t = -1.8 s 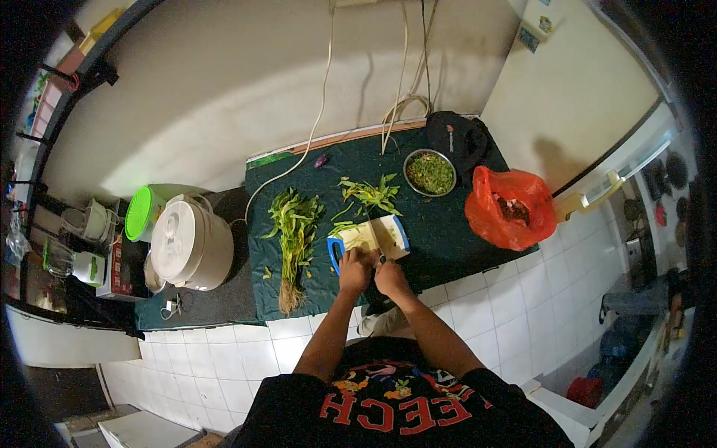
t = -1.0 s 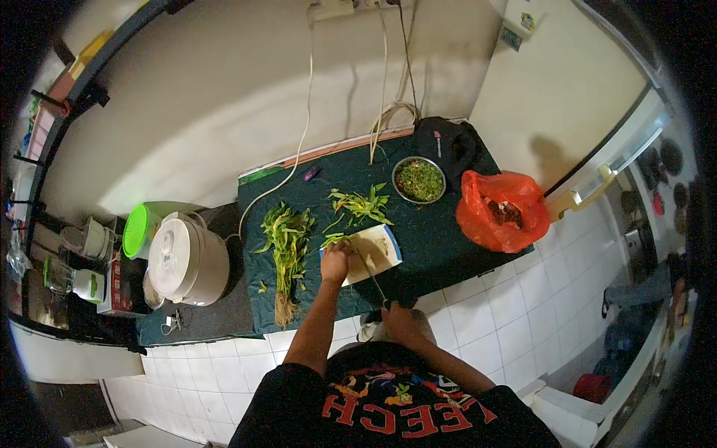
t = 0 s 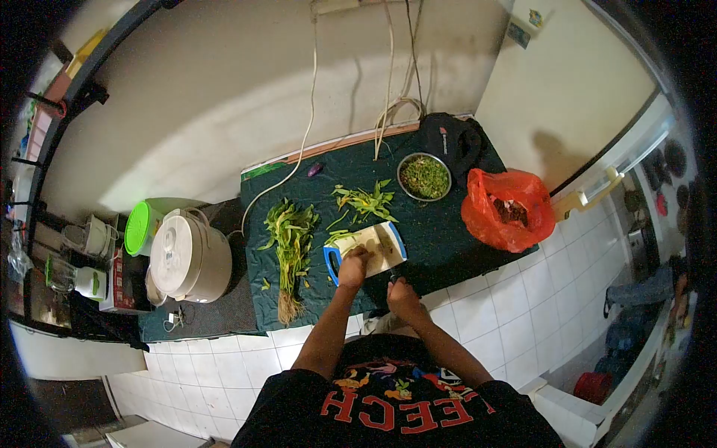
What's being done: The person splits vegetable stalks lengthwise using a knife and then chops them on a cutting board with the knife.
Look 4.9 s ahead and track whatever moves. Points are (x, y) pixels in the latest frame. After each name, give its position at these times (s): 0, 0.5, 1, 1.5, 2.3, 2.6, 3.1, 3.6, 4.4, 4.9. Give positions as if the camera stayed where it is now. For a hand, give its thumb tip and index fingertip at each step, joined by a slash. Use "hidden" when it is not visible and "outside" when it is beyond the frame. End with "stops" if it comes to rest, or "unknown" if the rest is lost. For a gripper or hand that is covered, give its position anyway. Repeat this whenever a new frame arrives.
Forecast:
kitchen knife with black handle: (385, 259) (382, 255) (380, 245) (377, 252) (375, 252) (373, 252) (370, 247) stops
right hand: (391, 283)/(399, 287) (385, 278)/(392, 279) (382, 269)/(390, 270) (376, 277)/(386, 279) (376, 277)/(383, 280) (374, 277)/(380, 279) (369, 271)/(378, 272) (367, 272)/(375, 276) (372, 273)/(380, 273) (368, 269)/(374, 271)

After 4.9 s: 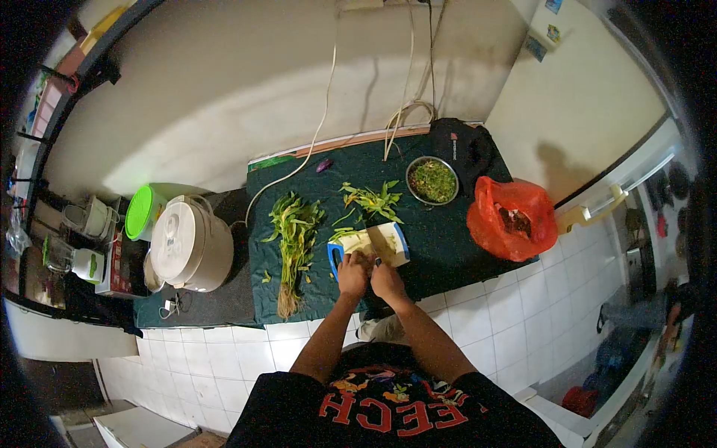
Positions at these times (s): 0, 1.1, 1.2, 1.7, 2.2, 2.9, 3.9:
kitchen knife with black handle: (373, 246) (380, 251) (384, 252) (377, 259) (394, 259) (391, 262) (399, 253)
green vegetable stalk piece: (370, 260) (348, 250) (342, 246) hidden hidden hidden hidden
green vegetable stalk piece: hidden hidden hidden hidden hidden (347, 240) (381, 252)
left hand: (368, 268)/(368, 258) (353, 259)/(355, 250) (349, 254)/(350, 245) (349, 254)/(348, 248) (351, 250)/(351, 245) (352, 249)/(350, 246) (377, 262)/(384, 251)
right hand: (372, 268)/(378, 271) (380, 272)/(387, 273) (385, 274)/(393, 274) (382, 284)/(392, 286) (397, 286)/(406, 289) (396, 288)/(406, 289) (404, 282)/(412, 287)

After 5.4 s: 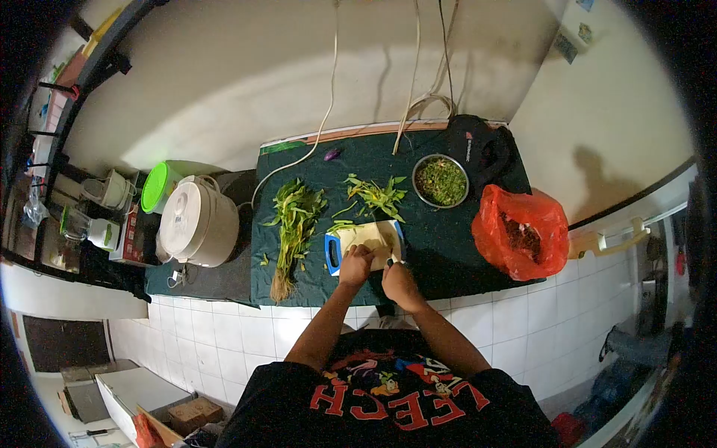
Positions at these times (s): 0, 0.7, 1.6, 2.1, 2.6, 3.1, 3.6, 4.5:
kitchen knife with black handle: (384, 243) (381, 243) (378, 251) (377, 249) (373, 248) (371, 251) (374, 251) (392, 258)
bunch of thin green stalk strips: hidden hidden hidden hidden hidden hidden (337, 244) (367, 245)
left hand: (370, 259)/(373, 254) (370, 256)/(371, 252) (366, 251)/(359, 246) (368, 252)/(360, 248) (366, 251)/(360, 250) (368, 255)/(361, 250) (344, 252)/(343, 243) (365, 252)/(369, 246)
right hand: (385, 267)/(392, 271) (385, 266)/(391, 271) (380, 274)/(387, 279) (378, 271)/(386, 278) (375, 272)/(384, 276) (376, 273)/(382, 278) (376, 272)/(384, 276) (398, 285)/(408, 290)

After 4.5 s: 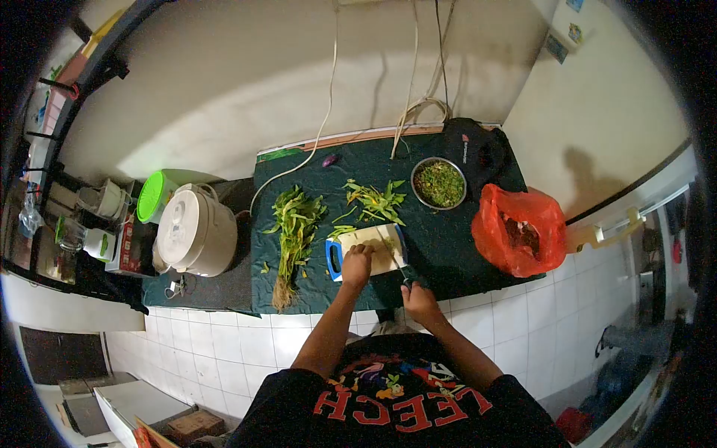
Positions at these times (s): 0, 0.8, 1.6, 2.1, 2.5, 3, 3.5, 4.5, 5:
kitchen knife with black handle: (395, 261) (384, 250) (380, 250) (379, 248) (375, 248) (374, 251) (369, 248) (367, 251) (365, 252)
right hand: (403, 287)/(412, 292) (389, 269)/(397, 277) (384, 273)/(392, 277) (383, 268)/(391, 273) (380, 269)/(387, 273) (378, 272)/(386, 276) (374, 268)/(382, 273) stops

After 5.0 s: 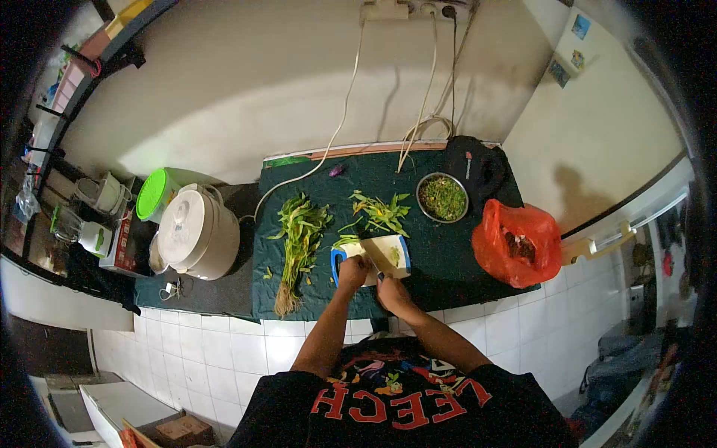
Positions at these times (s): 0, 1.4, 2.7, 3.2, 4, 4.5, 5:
kitchen knife with black handle: (372, 261) (407, 260) (428, 278) (419, 277) (412, 302) (408, 277) (467, 207)
white cutting board with blue handle: (371, 260) (371, 260) (371, 260) (371, 260) (370, 264) (390, 244) (412, 212)
left hand: (369, 263)/(363, 265) (386, 281)/(406, 267) (351, 249)/(352, 246) (341, 247)/(338, 239) (342, 271)/(341, 266) (365, 256)/(363, 248) (402, 217)/(400, 208)
right hand: (381, 278)/(386, 283) (417, 281)/(420, 293) (438, 300)/(446, 306) (432, 302)/(442, 305) (425, 326)/(436, 324) (430, 303)/(438, 306) (476, 226)/(483, 232)

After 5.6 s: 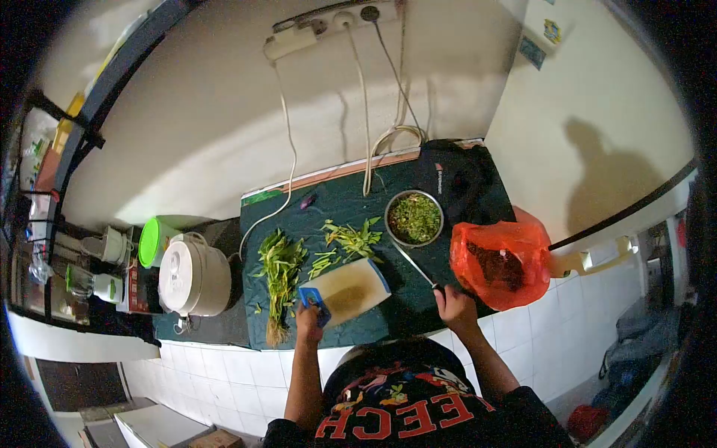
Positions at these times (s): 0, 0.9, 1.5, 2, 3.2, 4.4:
kitchen knife with black handle: (418, 269) (385, 310) (390, 298) (397, 291) (307, 313) (307, 313)
small leafy green sprig: hidden hidden (336, 239) (333, 237) (319, 299) (324, 305)
left hand: (320, 308)/(315, 300) (342, 253)/(345, 247) (350, 246)/(351, 246) (345, 247)/(342, 243) (311, 307)/(313, 298) (323, 309)/(326, 305)
right hand: (439, 293)/(449, 297) (414, 332)/(426, 333) (413, 320)/(423, 318) (419, 317)/(429, 312) (329, 301)/(328, 294) (331, 308)/(331, 300)

